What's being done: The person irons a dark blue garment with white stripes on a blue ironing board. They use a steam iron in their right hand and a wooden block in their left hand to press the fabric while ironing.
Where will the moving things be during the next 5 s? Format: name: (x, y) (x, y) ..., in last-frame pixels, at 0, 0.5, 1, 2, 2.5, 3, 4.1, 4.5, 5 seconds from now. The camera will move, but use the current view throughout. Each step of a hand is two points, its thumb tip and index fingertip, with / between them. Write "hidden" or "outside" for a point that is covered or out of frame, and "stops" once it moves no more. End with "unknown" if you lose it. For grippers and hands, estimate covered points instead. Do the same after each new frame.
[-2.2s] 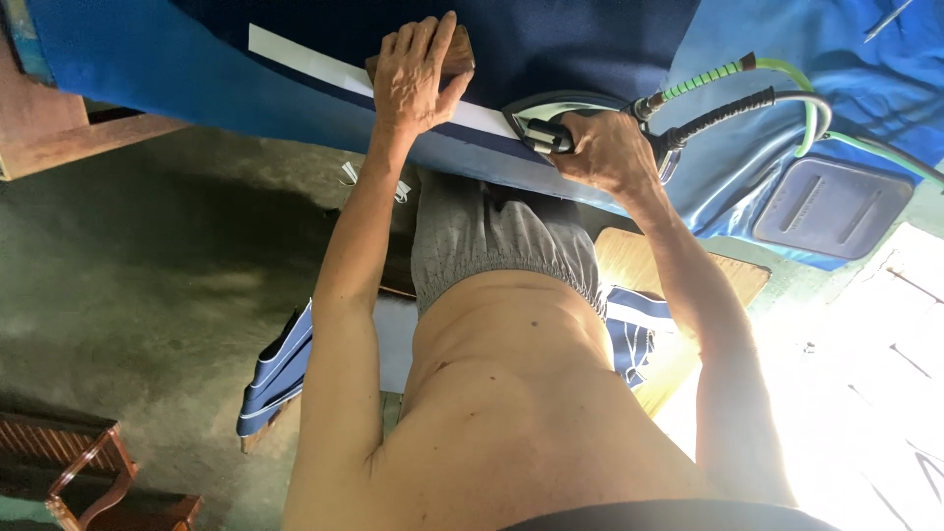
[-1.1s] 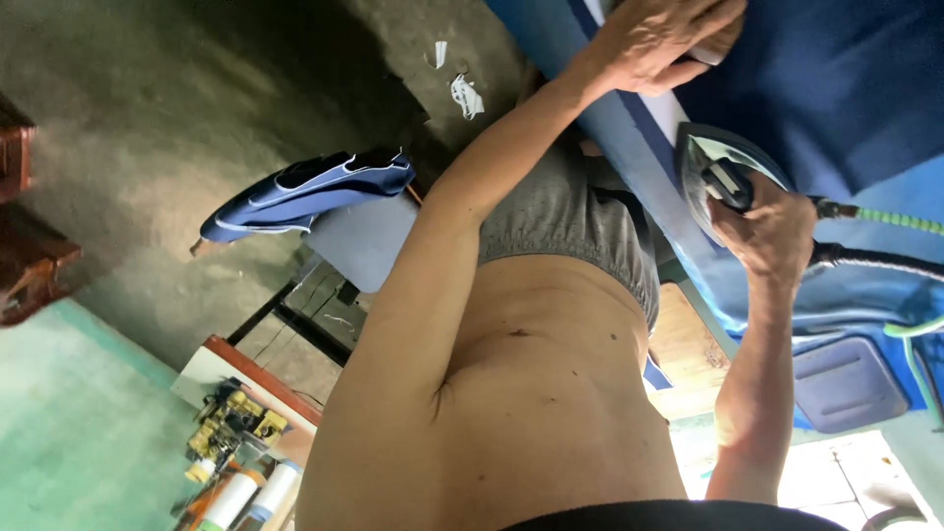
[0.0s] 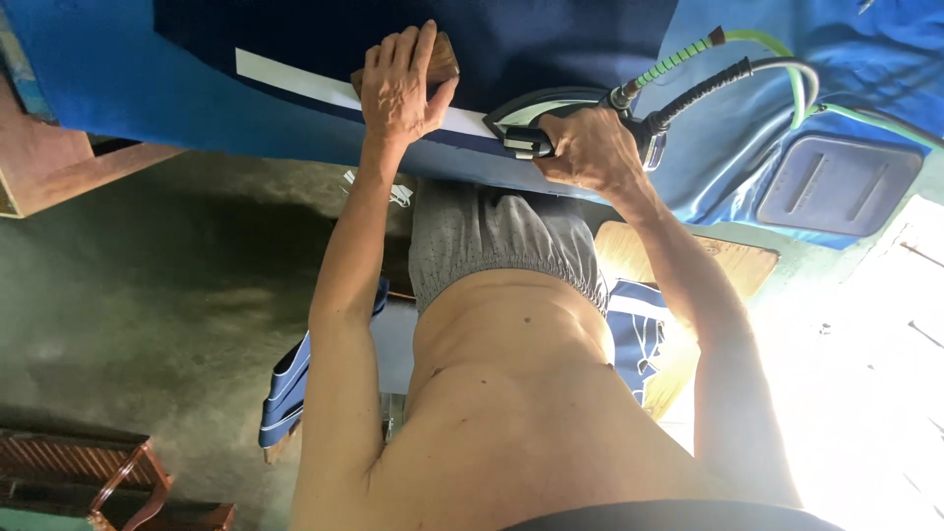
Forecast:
steam iron: (568, 124) (566, 126) (568, 121) (582, 129) (543, 124) (585, 131) (617, 137) (649, 127) (718, 120)
wooden pressing block: (413, 68) (412, 71) (413, 67) (410, 68) (365, 36) (370, 46) (478, 122) (537, 129) (576, 122)
left hand: (456, 76)/(430, 25) (455, 76)/(430, 26) (455, 74)/(430, 23) (454, 76)/(427, 23) (405, 46)/outside (413, 55)/(388, 9) (501, 149)/(517, 105) (554, 154)/(576, 113) (576, 166)/(613, 124)
right hand: (547, 158)/(576, 154) (545, 159)/(573, 155) (550, 155)/(572, 153) (560, 154)/(566, 149) (520, 151)/(530, 148) (567, 155)/(569, 135) (595, 158)/(600, 157) (631, 125)/(639, 125) (738, 78)/(725, 101)

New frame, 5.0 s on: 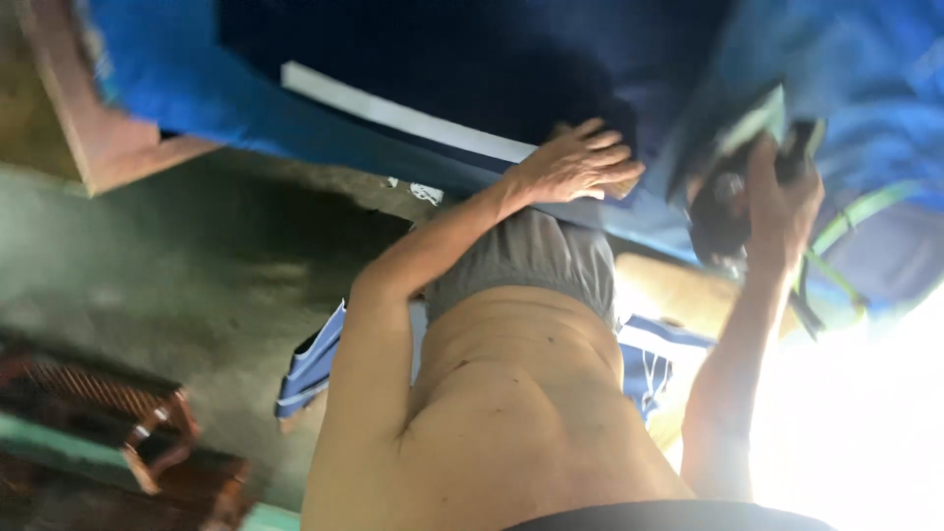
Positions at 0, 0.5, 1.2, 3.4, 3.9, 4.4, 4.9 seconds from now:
steam iron: (745, 177) (540, 132) outside outside outside outside (524, 66)
wooden pressing block: (602, 159) outside outside hidden hidden hidden outside
left hand: (599, 199)/(640, 165) (460, 126)/(472, 105) (154, 11)/outside unknown
right hand: (769, 139)/(756, 157) (506, 170)/(560, 151) outside/(260, 6) (212, 39)/(276, 26) (175, 26)/(237, 15) (190, 23)/(256, 17) (479, 70)/(533, 96)

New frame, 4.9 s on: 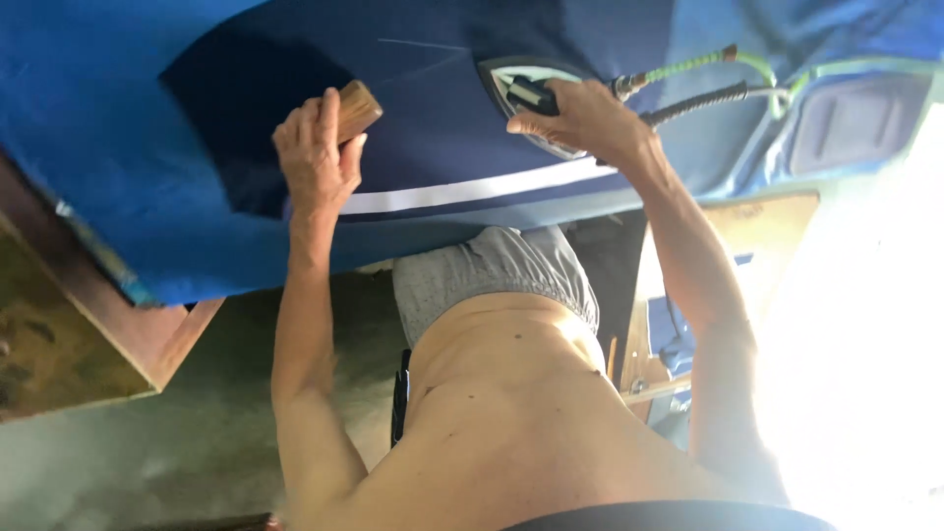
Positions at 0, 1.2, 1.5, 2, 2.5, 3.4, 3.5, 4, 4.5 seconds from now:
steam iron: (546, 103) (495, 112) (578, 86) (706, 103) (830, 156) (851, 142) stops
wooden pressing block: (342, 115) (360, 93) (461, 100) (627, 86) outside outside outside outside hidden
long white strip with rounded end: hidden hidden hidden hidden outside outside outside (490, 134) (478, 148)
left hand: (363, 130)/(334, 92) (380, 101)/(351, 66) (470, 123)/(463, 73) (621, 112)/(650, 67) outside outside outside (529, 138)/(526, 130) (366, 171)/(376, 194)
right hand: (506, 123)/(556, 122) (463, 151)/(506, 130) (561, 109)/(596, 107) (743, 74)/(748, 86) (932, 101)/(879, 157) (942, 90)/outside (849, 110)/(878, 103) (619, 127)/(619, 129) (600, 127)/(601, 139)

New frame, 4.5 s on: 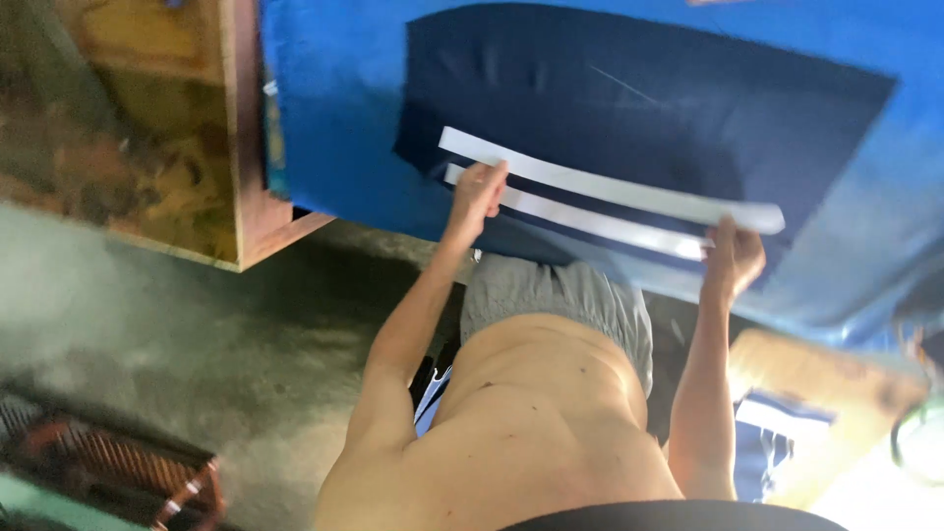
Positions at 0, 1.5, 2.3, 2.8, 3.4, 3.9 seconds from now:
long white strip with rounded end: (609, 189) (613, 195) (600, 197) (590, 198) stops
left hand: (508, 164)/(504, 187) (581, 210)/(583, 192) (592, 223)/(598, 199) (663, 247)/(687, 225) (669, 242)/(689, 213) (668, 245)/(691, 218)
right hand: (729, 217)/(723, 229) (699, 239)/(724, 229) (778, 236)/(768, 235) (709, 337)/(710, 341) outside unknown

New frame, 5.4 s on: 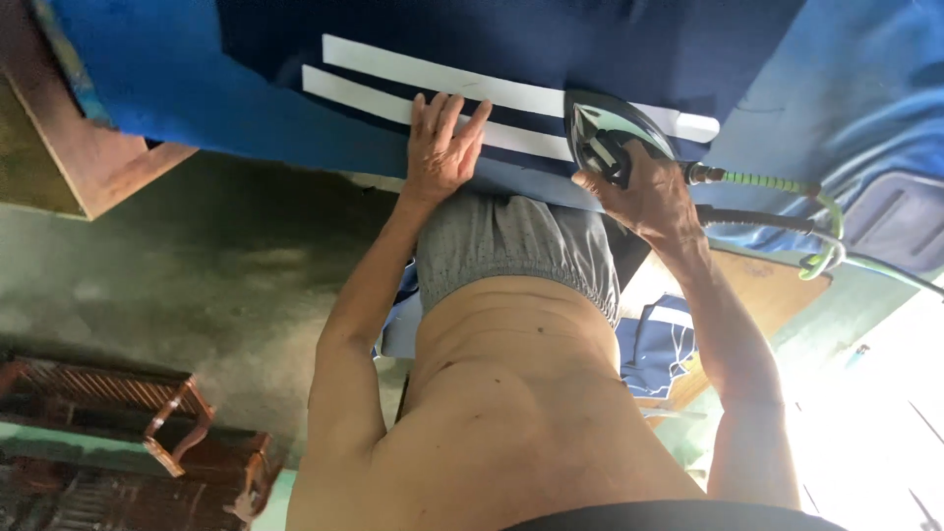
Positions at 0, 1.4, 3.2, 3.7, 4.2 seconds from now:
steam iron: (622, 148) (579, 121) (459, 140) stops
left hand: (475, 129)/(486, 104) (441, 118)/(443, 88) (433, 121)/(423, 87) (425, 115)/(414, 81) (437, 126)/(425, 92)
right hand: (582, 181)/(614, 159) (555, 168)/(595, 157) unknown

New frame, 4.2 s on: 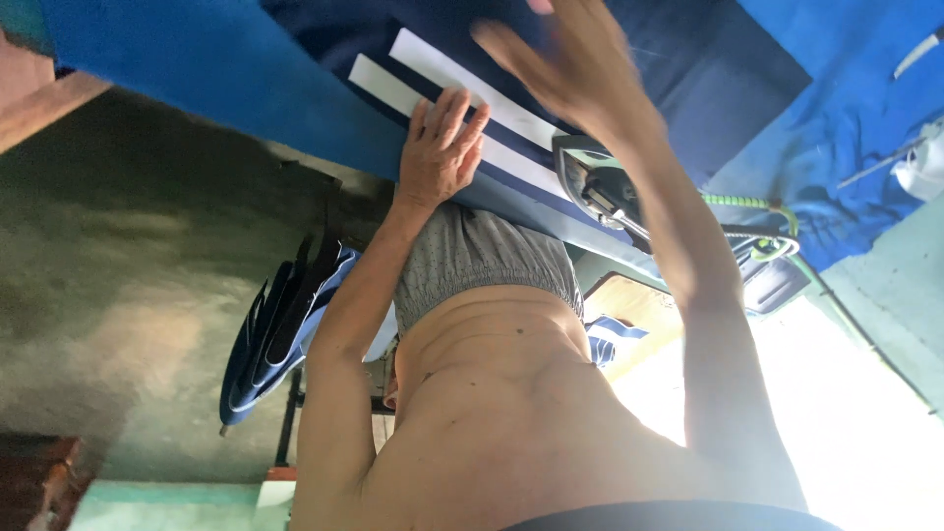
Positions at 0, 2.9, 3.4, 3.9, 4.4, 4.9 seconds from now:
steam iron: (602, 184) (602, 184) (549, 149) (503, 111) (490, 106) (487, 103)
left hand: (479, 138)/(485, 105) (443, 121)/(454, 93) (439, 116)/(451, 83) (402, 76)/(420, 60) (377, 12)/outside (397, 41)/outside

